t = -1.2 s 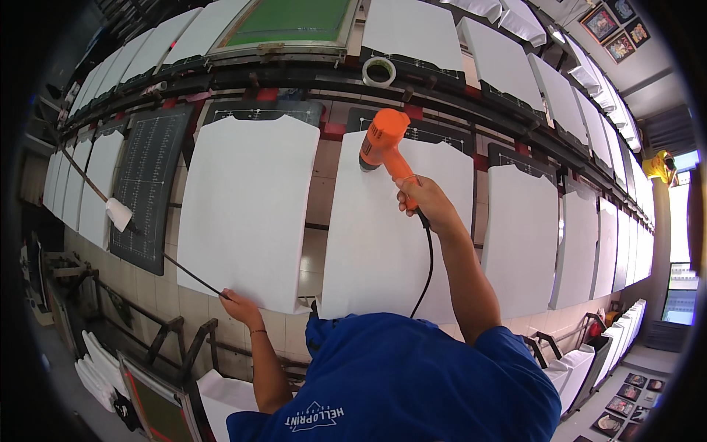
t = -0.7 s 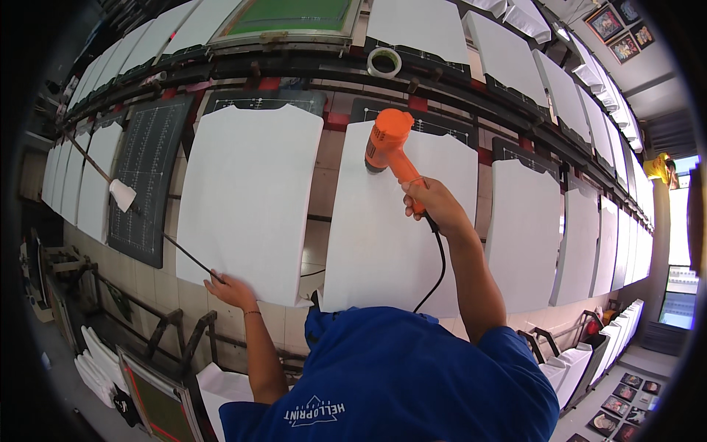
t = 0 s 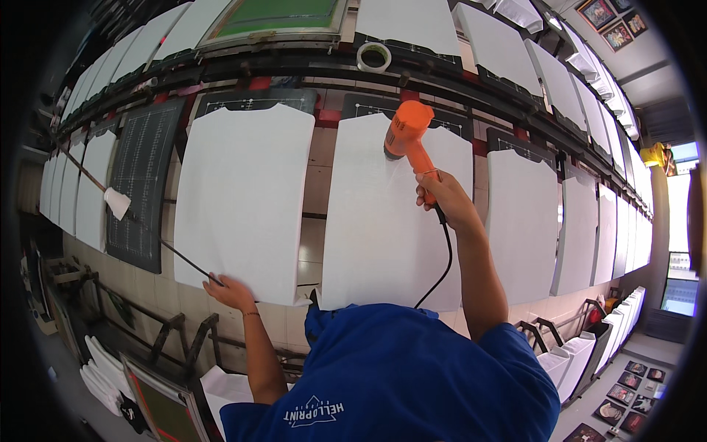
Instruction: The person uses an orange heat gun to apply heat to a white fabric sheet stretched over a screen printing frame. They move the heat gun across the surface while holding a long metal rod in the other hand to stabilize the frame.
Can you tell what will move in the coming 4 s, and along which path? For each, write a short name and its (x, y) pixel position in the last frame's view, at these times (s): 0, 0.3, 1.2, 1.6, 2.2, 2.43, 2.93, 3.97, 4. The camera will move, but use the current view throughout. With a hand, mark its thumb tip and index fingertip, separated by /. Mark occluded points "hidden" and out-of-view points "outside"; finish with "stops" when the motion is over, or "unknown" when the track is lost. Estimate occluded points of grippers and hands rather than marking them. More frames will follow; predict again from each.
orange heat gun: (412, 138) (427, 141) (444, 154) (463, 158) (479, 153) (458, 151) (469, 165) (467, 192) (465, 191)
right hand: (419, 177)/(419, 186) (430, 177)/(426, 181) (454, 188)/(448, 192) (463, 193)/(461, 200) (474, 181)/(468, 188) (465, 184)/(458, 190) (471, 197)/(464, 204) (477, 228)/(467, 227) (476, 229)/(465, 228)

